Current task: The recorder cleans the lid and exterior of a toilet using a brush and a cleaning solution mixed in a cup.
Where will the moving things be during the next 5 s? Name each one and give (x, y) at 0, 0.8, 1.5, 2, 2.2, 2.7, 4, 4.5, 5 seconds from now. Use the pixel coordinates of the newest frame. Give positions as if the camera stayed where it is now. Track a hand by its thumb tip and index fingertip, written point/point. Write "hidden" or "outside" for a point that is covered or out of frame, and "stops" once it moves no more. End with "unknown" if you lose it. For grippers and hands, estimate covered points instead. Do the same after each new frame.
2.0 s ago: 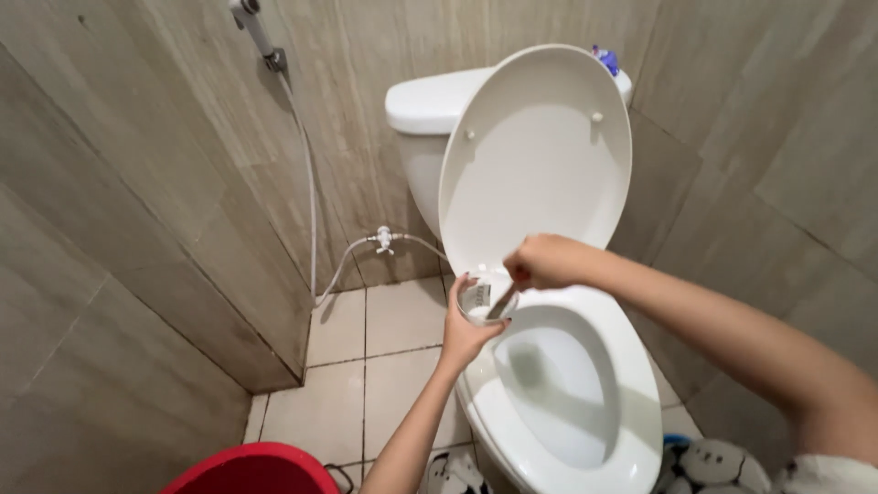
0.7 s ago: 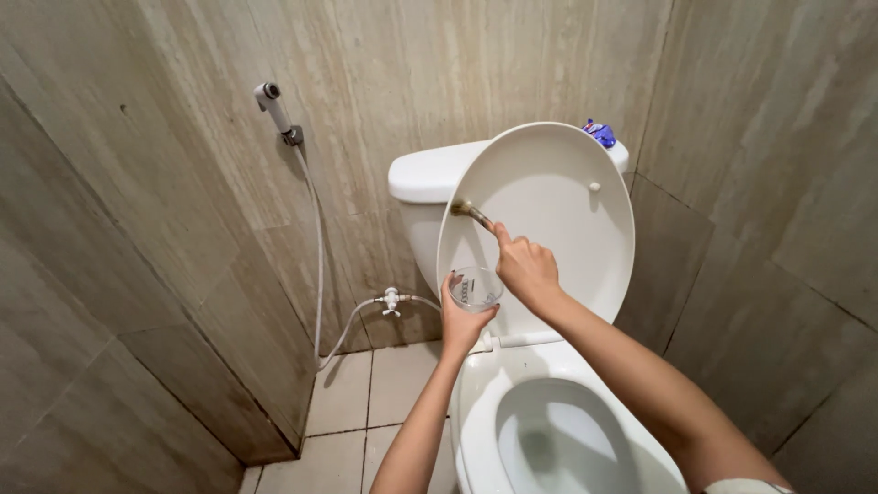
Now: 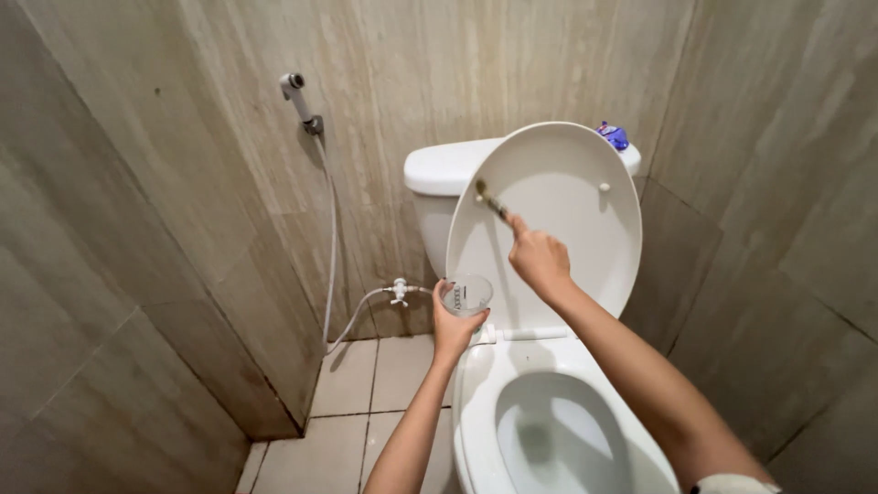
clear plastic cup: (466, 296) (463, 295) (468, 289) (469, 279) (466, 289) (472, 287) (508, 271) (516, 272) (519, 275)
wooden-handled paintbrush: (497, 207) (481, 241) (484, 211) (496, 218) (491, 245) (484, 234) (582, 219) (592, 228) (594, 212)
left hand: (487, 310)/(443, 279) (484, 310)/(441, 280) (489, 304)/(442, 275) (491, 293)/(445, 265) (489, 302)/(442, 274) (494, 302)/(446, 273) (530, 285)/(481, 255) (537, 288)/(490, 256) (541, 290)/(495, 259)
right hand: (522, 231)/(517, 211) (508, 257)/(494, 238) (524, 242)/(505, 219) (514, 245)/(507, 234) (518, 255)/(507, 244) (504, 244)/(507, 242) (594, 252)/(595, 239) (602, 257)/(606, 246) (603, 244)/(606, 230)

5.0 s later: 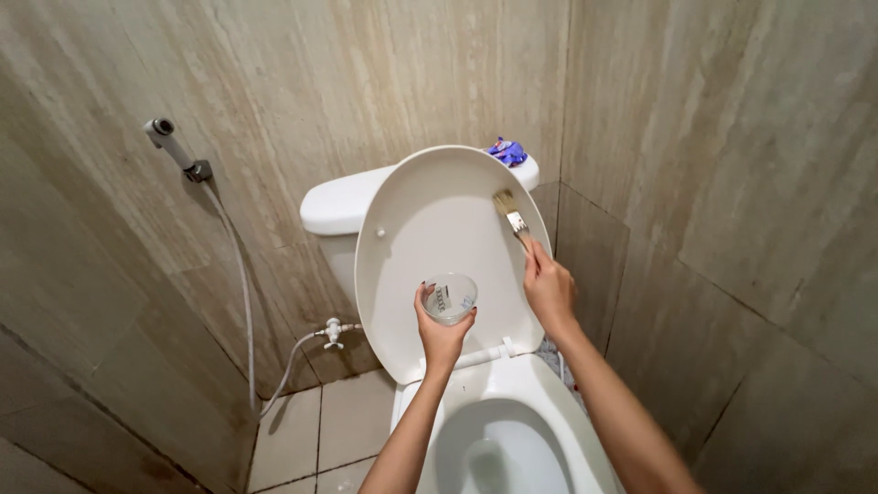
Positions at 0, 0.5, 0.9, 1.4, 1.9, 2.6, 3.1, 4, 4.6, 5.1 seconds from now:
clear plastic cup: (450, 298) (448, 298) (449, 298) (450, 301) (446, 305) (436, 316) (434, 322) (436, 347) (430, 361) (418, 376)
wooden-handled paintbrush: (517, 222) (519, 219) (523, 217) (518, 237) (500, 241) (527, 216) (480, 161) (553, 290) (565, 309) (550, 326)
left hand: (474, 312)/(422, 283) (474, 310)/(421, 281) (473, 313)/(420, 284) (476, 318)/(422, 287) (473, 316)/(418, 289) (463, 331)/(408, 303) (460, 336)/(405, 307) (464, 362)/(410, 329) (456, 375)/(400, 344) (443, 389)/(387, 358)
right hand: (530, 255)/(532, 240) (528, 252)/(533, 237) (532, 252)/(536, 241) (528, 266)/(533, 253) (518, 276)/(519, 257) (544, 241)/(547, 230) (505, 195)/(499, 178) (568, 320)/(565, 304) (583, 334)/(581, 327) (576, 352)/(565, 336)

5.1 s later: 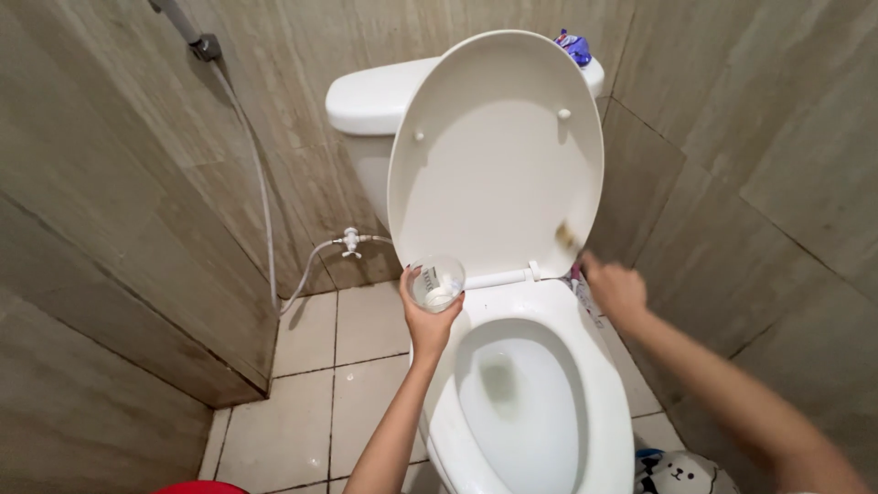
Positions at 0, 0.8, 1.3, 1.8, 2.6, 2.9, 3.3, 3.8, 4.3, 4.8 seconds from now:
clear plastic cup: (438, 284) (384, 293) (388, 297) (413, 295) (398, 302) (387, 306) (350, 318) (362, 319) (452, 289) (507, 288)
wooden-handled paintbrush: (573, 246) (435, 259) (480, 251) (557, 289) (532, 310) (473, 433) (431, 394) (488, 300) (589, 328) (625, 365)
left hand: (462, 297)/(408, 265) (412, 300)/(360, 281) (414, 306)/(361, 286) (438, 307)/(389, 280) (426, 314)/(372, 289) (413, 318)/(358, 294) (378, 327)/(320, 305) (389, 333)/(333, 308) (476, 312)/(431, 272) (534, 309)/(484, 262)
right hand: (597, 272)/(587, 256) (445, 248)/(452, 251) (486, 238)/(487, 242) (575, 314)/(574, 307) (546, 325)/(547, 330) (502, 419)/(520, 413) (450, 366)/(458, 366) (500, 307)/(514, 311) (608, 337)/(611, 341) (651, 366)/(667, 383)

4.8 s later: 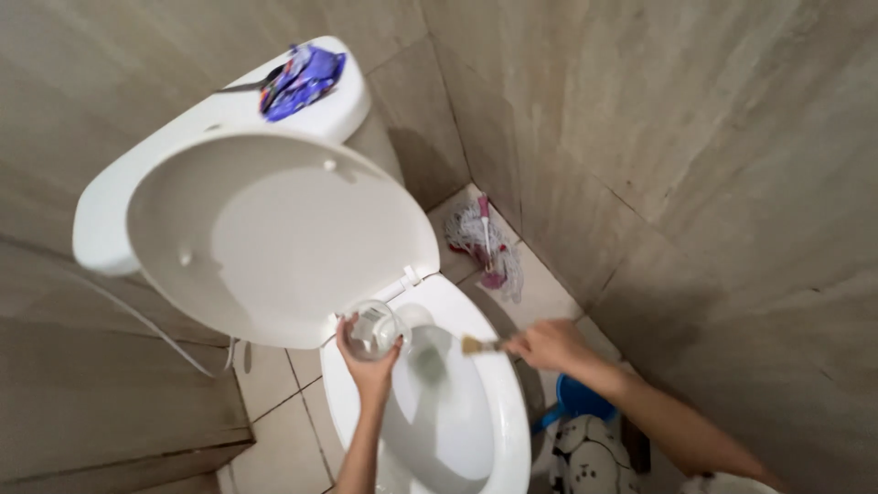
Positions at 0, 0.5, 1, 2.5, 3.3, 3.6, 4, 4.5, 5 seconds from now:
clear plastic cup: (370, 331) (335, 376) (146, 446) outside outside (414, 474) (420, 429) (405, 417) (402, 421)
wooden-handled paintbrush: (491, 346) (506, 362) (138, 61) (476, 388) (475, 432) (471, 423) (425, 469) (412, 451) (426, 465)
white toilet lid: (285, 239) (285, 239) (276, 210) (416, 336) stops
left hand: (400, 339)/(342, 313) (375, 379)/(286, 365) (218, 434)/(59, 453) outside outside/(357, 484) (440, 491)/(379, 458) (439, 452)/(396, 412) (431, 437)/(384, 405) (428, 440)/(383, 406)
right hand: (508, 346)/(525, 348) (529, 371)/(534, 371) (218, 68)/(253, 60) (494, 426)/(497, 391) (493, 463)/(492, 438) (499, 451)/(489, 433) (458, 462)/(442, 456) (422, 442)/(423, 439) (463, 477)/(461, 464)

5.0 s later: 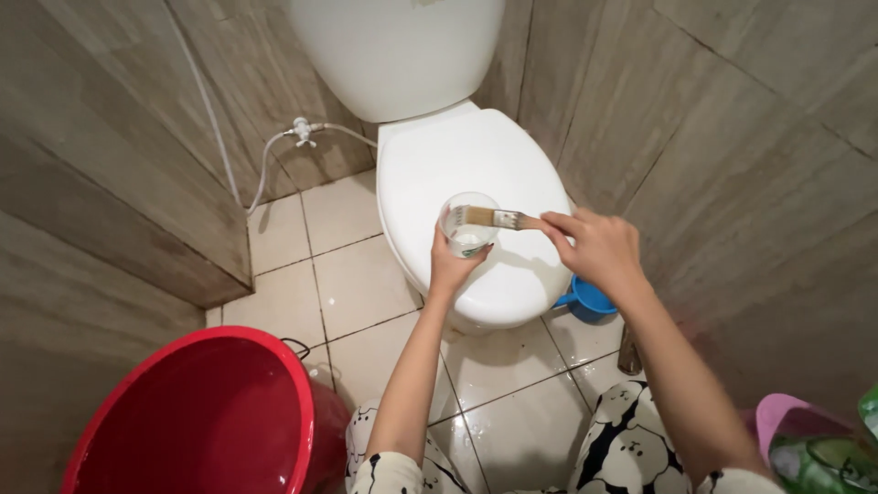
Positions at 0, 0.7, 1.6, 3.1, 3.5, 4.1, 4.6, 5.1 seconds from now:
clear plastic cup: (469, 225) (451, 210) (440, 211) (433, 213) (429, 213) (429, 214) (429, 222) (382, 287)
wooden-handled paintbrush: (505, 220) (540, 318) (518, 299) (559, 318) (575, 294) (579, 270) (521, 285) (548, 239)
left hand: (494, 249)/(453, 208) (480, 233)/(437, 197) (468, 230)/(426, 193) (461, 237)/(425, 196) (459, 238)/(420, 199) (457, 238)/(419, 200) (461, 240)/(414, 206) (409, 299)/(358, 274)
right hand: (544, 231)/(543, 222) (576, 332)/(570, 323) (544, 337)/(537, 323) (587, 319)/(590, 307) (599, 297)/(599, 289) (610, 271)/(611, 263) (541, 287)/(557, 291) (553, 246)/(579, 254)

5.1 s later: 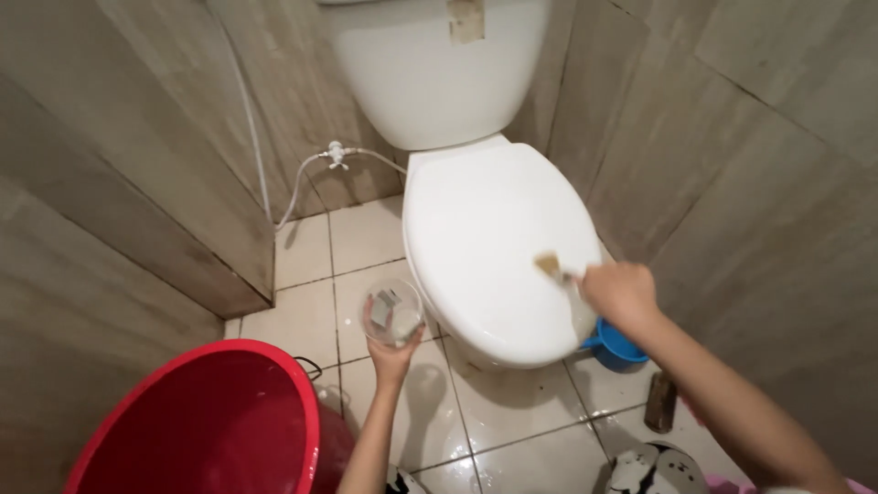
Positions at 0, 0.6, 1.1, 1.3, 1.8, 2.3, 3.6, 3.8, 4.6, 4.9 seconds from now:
clear plastic cup: (392, 313) (388, 333) (371, 346) (364, 347) (361, 349) (371, 342) (393, 286) (383, 271) (366, 233) (363, 212)
wooden-handled paintbrush: (565, 274) (479, 288) (430, 278) (430, 291) (411, 251) (519, 271) (444, 199) (461, 224) (421, 207) (424, 167)
left hand: (419, 327)/(370, 298) (418, 350)/(370, 322) (404, 361)/(348, 335) (398, 361)/(339, 337) (393, 365)/(336, 340) (406, 359)/(353, 333) (426, 293)/(368, 284) (413, 276)/(360, 268) (391, 240)/(344, 234) (384, 220)/(341, 215)
right hand: (570, 282)/(597, 291) (507, 286)/(513, 279) (434, 258)/(457, 246) (448, 270)/(468, 261) (429, 242)/(451, 236) (546, 267)/(555, 255) (459, 196)/(470, 190) (468, 202)/(481, 195) (430, 186)/(442, 177) (430, 167)/(443, 147)

